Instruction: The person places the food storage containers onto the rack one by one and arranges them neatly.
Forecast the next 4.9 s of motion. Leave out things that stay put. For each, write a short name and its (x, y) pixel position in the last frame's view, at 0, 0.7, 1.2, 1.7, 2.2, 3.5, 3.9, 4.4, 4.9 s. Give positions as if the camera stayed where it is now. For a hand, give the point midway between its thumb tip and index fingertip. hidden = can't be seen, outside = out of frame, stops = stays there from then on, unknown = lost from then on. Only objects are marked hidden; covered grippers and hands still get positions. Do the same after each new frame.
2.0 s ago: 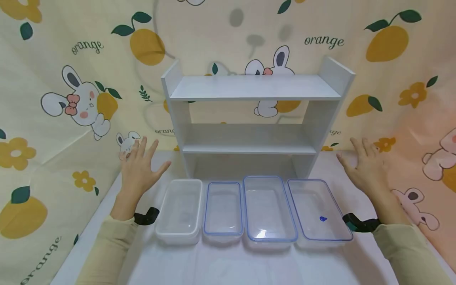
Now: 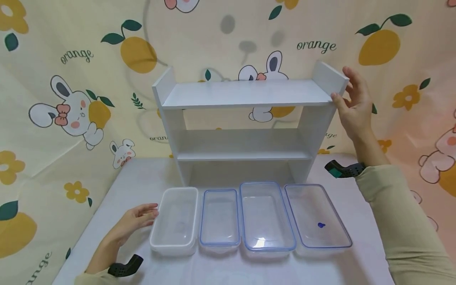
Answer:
clear container with white lid: (176, 220) (176, 220) (176, 220) (172, 218) (174, 210) (189, 197) (197, 189) (198, 182) (202, 175)
left hand: (162, 209) (167, 216) (169, 218) (163, 214) (165, 205) (177, 190) (184, 184) (183, 176) (186, 168)

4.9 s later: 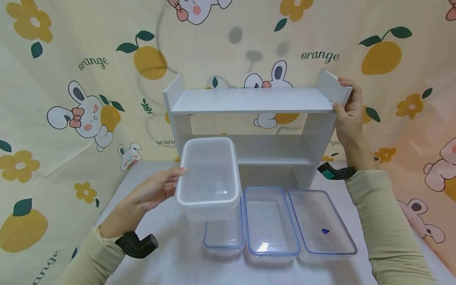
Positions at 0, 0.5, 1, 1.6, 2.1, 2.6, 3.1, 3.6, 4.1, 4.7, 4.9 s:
clear container with white lid: (209, 177) (215, 171) (220, 162) (233, 154) (248, 146) (266, 142) (286, 135) (294, 120) (295, 111) (299, 108) (300, 107)
left hand: (192, 170) (196, 163) (201, 154) (212, 145) (223, 136) (240, 130) (256, 124) (263, 110) (265, 101) (269, 97) (270, 96)

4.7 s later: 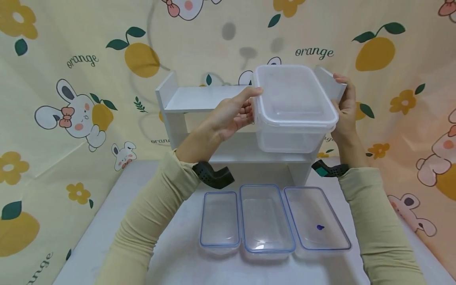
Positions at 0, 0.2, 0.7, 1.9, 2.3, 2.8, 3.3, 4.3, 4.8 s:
clear container with white lid: (293, 106) (294, 105) (294, 100) (288, 89) (287, 87) (284, 85) stops
left hand: (263, 95) (264, 94) (265, 89) (260, 77) (259, 75) (258, 73) (256, 74) (247, 99) (245, 124)

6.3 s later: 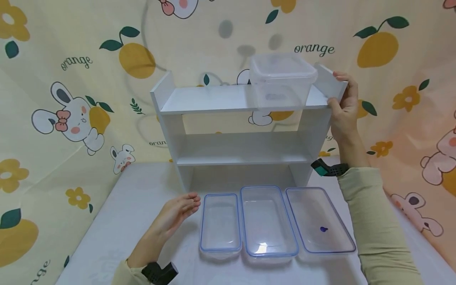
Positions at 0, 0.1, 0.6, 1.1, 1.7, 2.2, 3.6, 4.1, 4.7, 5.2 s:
small blue-rimmed clear container: (220, 225) (220, 225) (220, 225) (220, 225) (220, 225) (220, 224) (216, 221) (212, 217) (211, 213) (210, 207)
left hand: (200, 198) (199, 201) (193, 212) (200, 224) (208, 229) (209, 230) (206, 227) (202, 222) (200, 217) (199, 210)

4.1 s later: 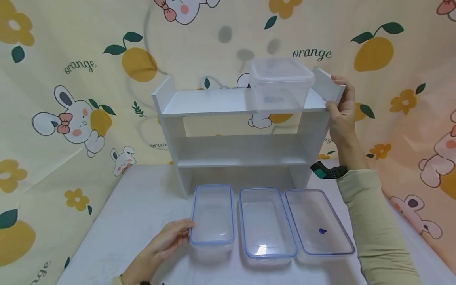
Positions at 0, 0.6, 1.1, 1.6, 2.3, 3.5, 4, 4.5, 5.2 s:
small blue-rimmed clear container: (212, 219) (211, 214) (211, 208) (209, 201) (209, 195) (205, 181) (209, 171) (208, 164) (208, 155)
left hand: (202, 224) (200, 218) (199, 212) (195, 206) (193, 199) (188, 184) (191, 175) (189, 168) (187, 158)

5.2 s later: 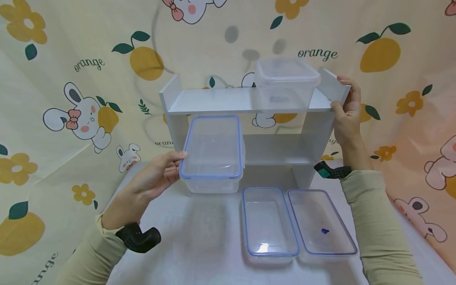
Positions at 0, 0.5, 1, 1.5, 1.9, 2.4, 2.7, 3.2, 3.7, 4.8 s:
small blue-rimmed clear container: (213, 153) (213, 148) (215, 143) (215, 138) (216, 133) (215, 123) (217, 113) (221, 105) (221, 99) (219, 95)
left hand: (192, 155) (192, 150) (193, 144) (193, 137) (193, 132) (191, 120) (193, 109) (199, 97) (199, 90) (200, 87)

